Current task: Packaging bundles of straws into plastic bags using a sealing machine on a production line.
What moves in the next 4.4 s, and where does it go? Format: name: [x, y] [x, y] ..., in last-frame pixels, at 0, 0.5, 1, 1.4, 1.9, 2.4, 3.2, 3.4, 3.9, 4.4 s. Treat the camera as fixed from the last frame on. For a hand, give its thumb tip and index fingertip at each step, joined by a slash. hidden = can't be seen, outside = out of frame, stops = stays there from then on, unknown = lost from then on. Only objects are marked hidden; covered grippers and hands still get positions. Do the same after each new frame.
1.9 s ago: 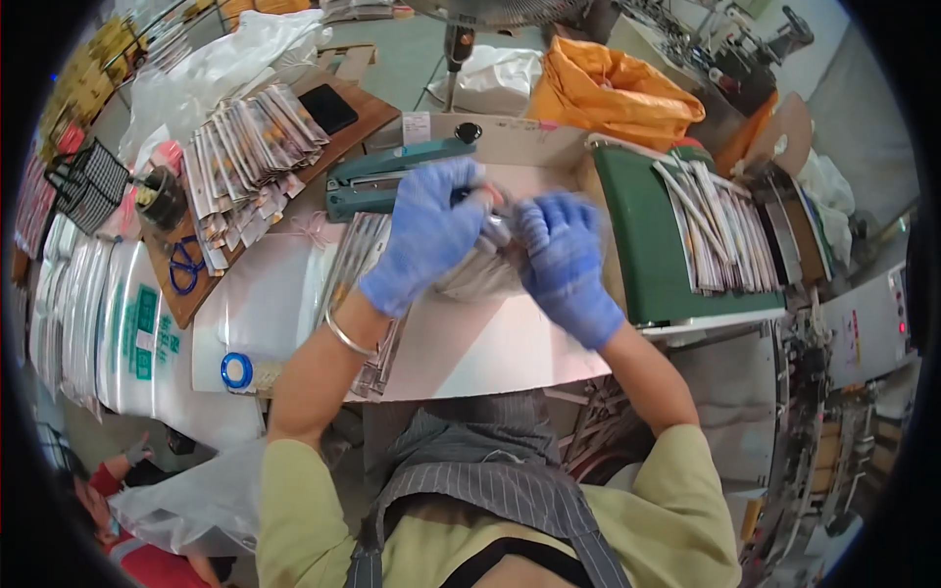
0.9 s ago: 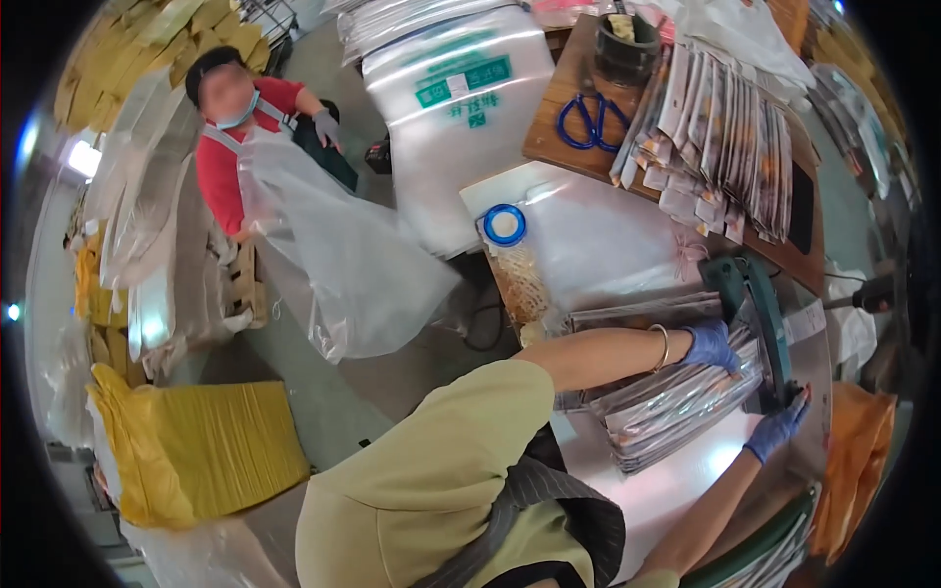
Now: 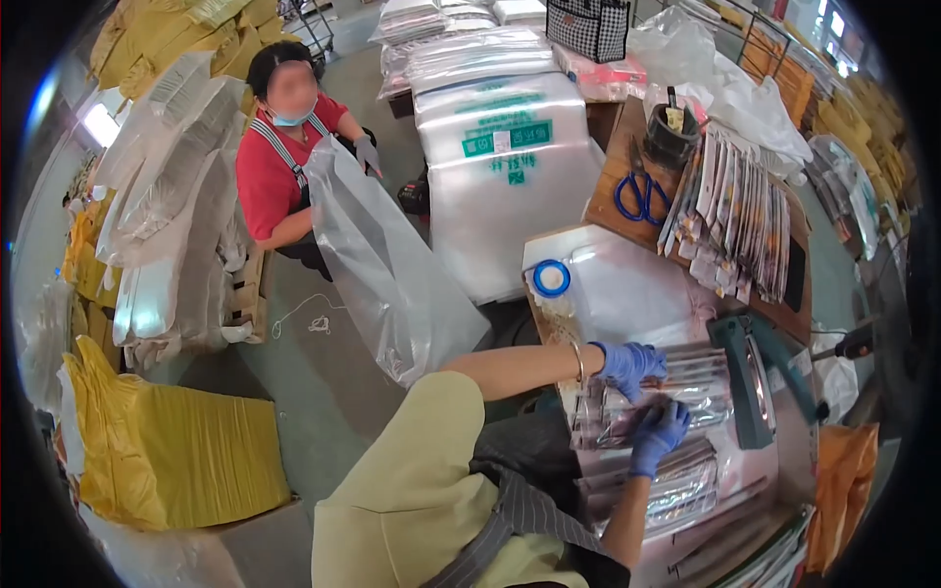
clear bag of wrapped straws: [654, 490] [654, 490] [654, 490] [654, 490] [654, 490] [654, 490] [622, 522] [626, 482] [350, 172] [499, 212]
clear bag of wrapped straws: [662, 394] [656, 386] [670, 370] [711, 349] [666, 417] [654, 417] [625, 515] [651, 445] [369, 152] [547, 197]
large translucent plastic sack: [385, 272] [385, 272] [385, 272] [385, 272] [385, 272] [385, 272] [385, 272] [385, 272] [385, 272] [408, 282]
left hand: [641, 399]/[662, 383] [611, 384]/[634, 367] [719, 338]/[737, 332] [782, 334]/[781, 336] [710, 417]/[721, 393] [700, 392]/[698, 390] [609, 529]/[636, 468] [595, 481]/[623, 388] [344, 254]/[323, 231] [410, 218]/[407, 209]
right hand: [662, 405]/[667, 403] [620, 417]/[651, 404] [734, 436]/[741, 432] [791, 422]/[806, 419] [826, 413]/[832, 414] [793, 420]/[793, 417] [609, 551]/[618, 536] [610, 514]/[651, 491] [325, 245]/[393, 168] [547, 224]/[548, 210]

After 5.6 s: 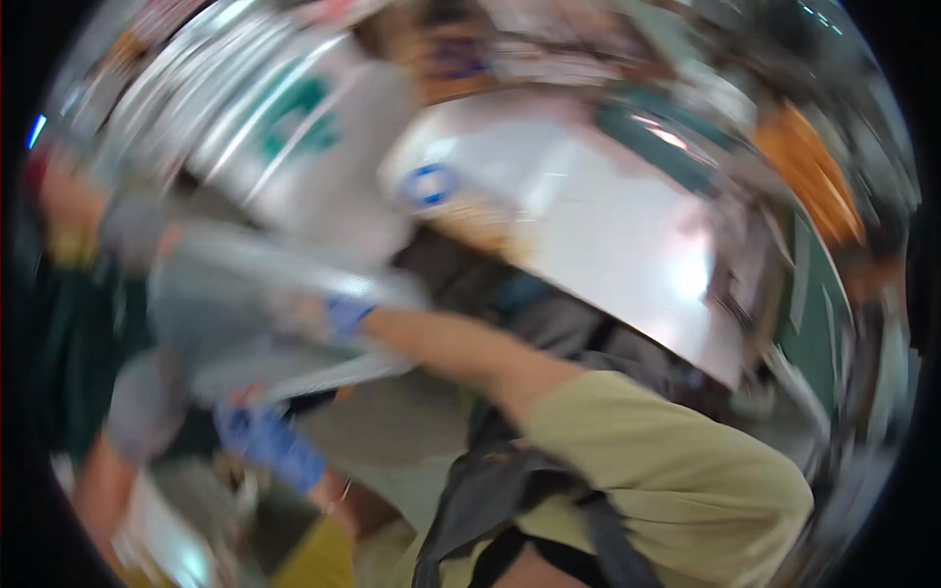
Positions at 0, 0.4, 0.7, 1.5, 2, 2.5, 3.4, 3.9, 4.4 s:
large translucent plastic sack: [265, 316] [342, 297] stops
bundle of wrapped straws: [743, 257] [743, 257] [743, 257] [743, 257] [743, 257] [716, 248] [748, 236] [643, 315] [609, 320]
long straw wrapper strip: hidden [747, 199] [705, 197] [762, 479] hidden hidden hidden hidden hidden
left hand: [245, 407]/[237, 410] [569, 273]/[560, 257] [694, 220]/[701, 210] [547, 11]/[535, 15] [698, 244]/[692, 224] [732, 222]/[710, 199] [749, 243]/[734, 199] [572, 223]/[570, 228] [489, 174]/[485, 167]
right hand: [278, 345]/[270, 347] [633, 184]/[635, 177] [723, 209]/[731, 210] [764, 531]/[764, 532] [799, 277]/[804, 273] [738, 218]/[734, 236] [758, 265]/[790, 214] [649, 235]/[632, 232] [609, 236]/[595, 237]

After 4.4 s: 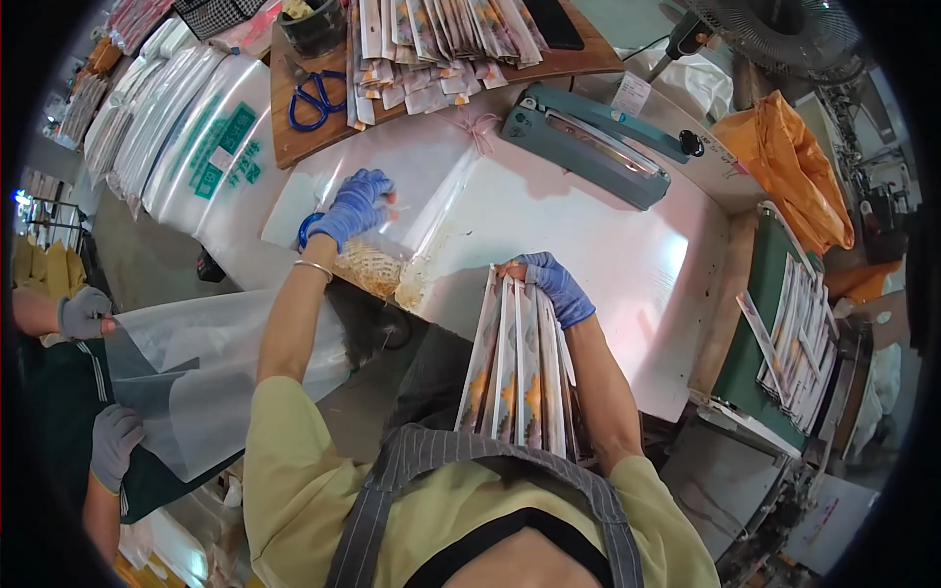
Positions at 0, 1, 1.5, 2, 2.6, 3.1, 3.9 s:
bundle of wrapped straws: [516, 365] [513, 373] [516, 378] [543, 378] [538, 368] [674, 233] [608, 291]
clear plastic bag: [404, 191] [445, 230] [474, 247] [590, 293] [566, 342] [679, 257] [617, 279]
left hand: [397, 204]/[394, 196] [440, 235]/[438, 231] [470, 296]/[495, 266] [546, 319]/[582, 314] [490, 391]/[516, 387] [618, 122]/[635, 111] [642, 239]/[636, 219]
right hand: [520, 274]/[506, 273] [512, 271]/[500, 273] [539, 280]/[522, 279] [609, 314]/[593, 297] [549, 407]/[530, 383] [738, 270]/[738, 266] [694, 129]/[697, 127]

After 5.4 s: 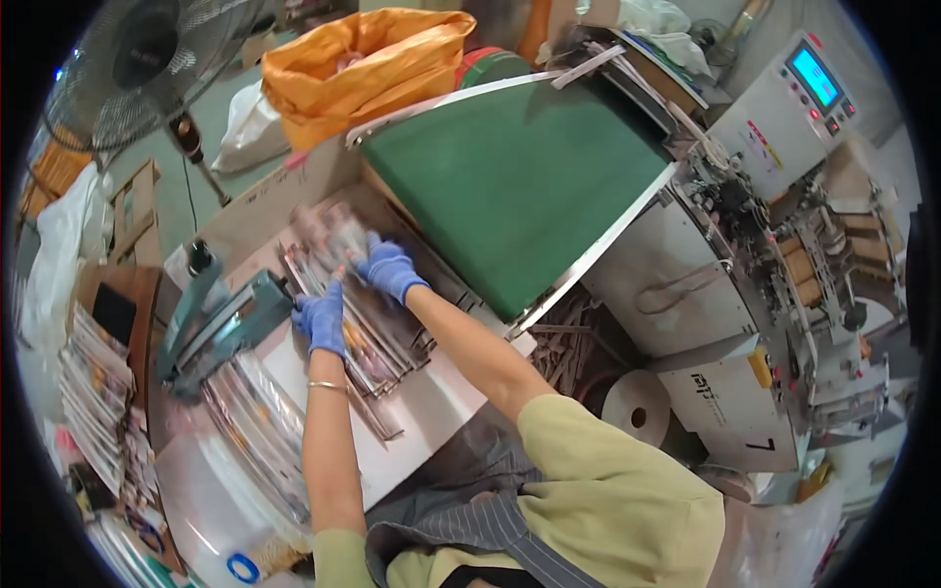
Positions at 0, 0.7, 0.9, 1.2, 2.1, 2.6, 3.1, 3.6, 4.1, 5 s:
bundle of wrapped straws: [353, 309] [400, 437] [297, 388] [327, 397] [355, 560] [359, 556] [368, 553] [404, 538] [344, 500] [307, 401]
clear plastic bag: hidden hidden hidden [196, 512] [227, 492] [221, 499] [236, 491] [275, 409] [343, 482] [310, 388]
left hand: [348, 272]/[303, 297] [396, 451]/[368, 423] [353, 432]/[332, 383] [301, 385]/[292, 326] [230, 498]/[223, 498] [263, 476]/[261, 471] [273, 505]/[247, 491] [342, 461]/[356, 441] [292, 470]/[283, 444] [293, 333]/[290, 321]
right hand: [360, 248]/[381, 225] [404, 444]/[392, 413] [387, 466]/[348, 318] [387, 449]/[350, 296] [295, 467]/[298, 469] [286, 481]/[294, 481] [304, 467]/[304, 470] [324, 451]/[326, 361] [441, 432]/[434, 425] [174, 251]/[175, 240]

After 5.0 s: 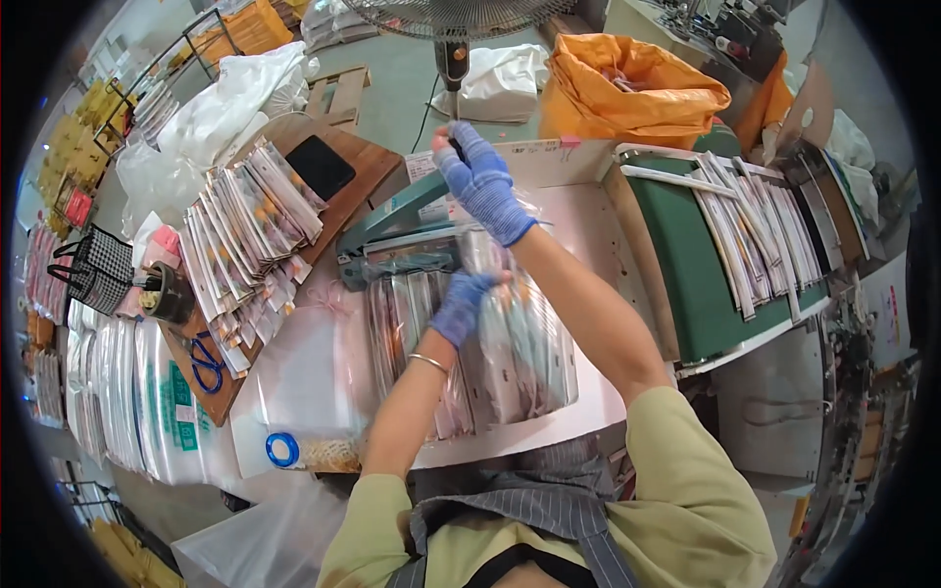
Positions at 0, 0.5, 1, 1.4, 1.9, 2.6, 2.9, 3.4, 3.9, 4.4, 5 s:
teal heat sealer: [412, 240] [410, 238] [433, 237] stops
large translucent plastic sack: [265, 541] [265, 541] [265, 541] [265, 541] [342, 556] [273, 553] stops
bundle of wrapped straws: [412, 345] [409, 345] [478, 459] outside outside hidden hidden hidden hidden hidden hidden
clear plastic bag: [412, 345] [409, 345] [478, 459] outside outside hidden hidden hidden hidden hidden hidden
bundle of wrapped straws: [518, 335] [428, 342] [479, 447] [250, 520] outside hidden hidden hidden hidden hidden hidden
clear plastic bag: [515, 326] [428, 342] [482, 450] [250, 519] [208, 580] hidden hidden hidden hidden hidden hidden
few loose wrapped straws: hidden hidden hidden hidden hidden hidden [791, 220] [781, 204] [802, 232] [802, 232] [744, 198]
left hand: [506, 274]/[503, 262] [389, 331]/[363, 309] [425, 442]/[428, 414] [274, 574]/[243, 557] outside [347, 527]/[327, 520] [511, 313]/[497, 286] [554, 318]/[551, 286] [532, 290]/[528, 267] [522, 275]/[520, 260] [528, 300]/[528, 283]
right hand: [444, 144]/[445, 136] [474, 198]/[470, 191] [500, 488]/[506, 442] [343, 559]/[312, 493] outside/[216, 562] [293, 482]/[261, 455] [735, 207]/[744, 196] [751, 184]/[764, 181] [840, 463]/[840, 483] [835, 458]/[835, 464] [742, 195]/[743, 186]

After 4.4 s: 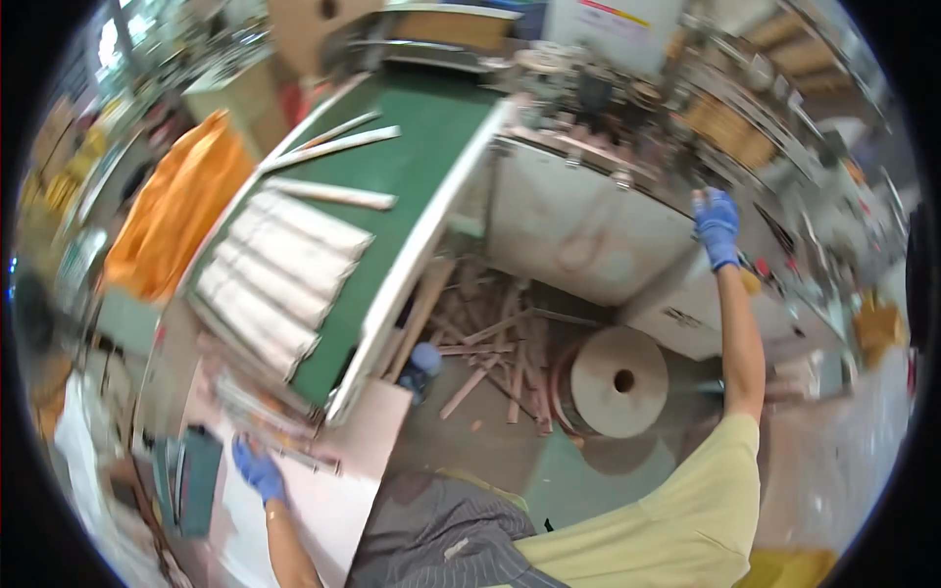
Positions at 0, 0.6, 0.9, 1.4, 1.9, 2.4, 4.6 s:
few loose wrapped straws: [331, 146] [293, 180] [276, 199] [205, 414] [269, 541] [310, 566] [315, 548]
left hand: [254, 442]/[246, 433] [265, 461]/[252, 453] [266, 457]/[253, 448] [265, 477]/[254, 457] [280, 534]/[289, 511] [347, 560]/[365, 553] [360, 559]/[358, 541]
right hand: [694, 190]/[704, 191] [298, 174]/[294, 165] [284, 190]/[290, 179] [217, 433]/[216, 422] [271, 519]/[282, 525] [270, 453]/[273, 478] [250, 403]/[268, 427]

